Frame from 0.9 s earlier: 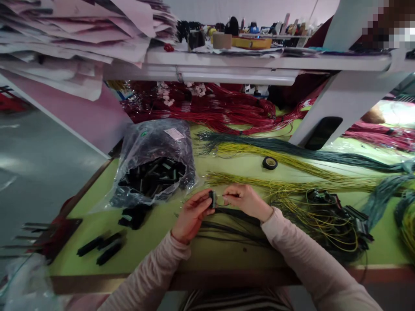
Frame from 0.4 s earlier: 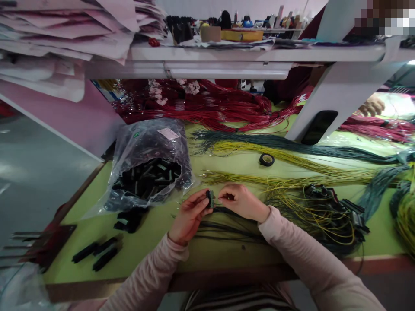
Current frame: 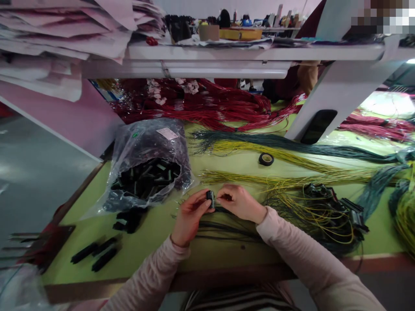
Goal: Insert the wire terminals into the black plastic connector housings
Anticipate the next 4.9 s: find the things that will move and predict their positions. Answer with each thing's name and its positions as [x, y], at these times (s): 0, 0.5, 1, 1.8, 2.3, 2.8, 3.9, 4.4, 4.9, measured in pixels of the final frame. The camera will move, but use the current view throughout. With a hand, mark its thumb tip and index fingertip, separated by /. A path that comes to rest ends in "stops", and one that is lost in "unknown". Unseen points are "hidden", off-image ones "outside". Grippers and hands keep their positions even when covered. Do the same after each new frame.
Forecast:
black plastic connector housing: [211, 200] [210, 202] [214, 202] [213, 201] [272, 177] hidden hidden hidden hidden
black plastic connector housing: [104, 258] [104, 258] [104, 258] [104, 258] [104, 258] [108, 255] [191, 197] [195, 202] [190, 201]
thin wire with metal terminal: [222, 198] [220, 202] [226, 200] [222, 204] [285, 188] hidden hidden hidden hidden
left hand: [210, 203]/[208, 191] [211, 205]/[208, 192] [213, 204]/[211, 192] [213, 206]/[209, 193] [160, 211]/[159, 200] [123, 252]/[114, 245] [190, 200]/[189, 187] [191, 206]/[193, 196] [190, 206]/[187, 190]
right hand: [219, 200]/[219, 203] [215, 201]/[216, 207] [222, 202]/[220, 204] [219, 201]/[219, 208] [281, 188]/[279, 182] [247, 209]/[248, 209] [196, 203]/[195, 205] [201, 200]/[201, 202] [204, 202]/[206, 208]

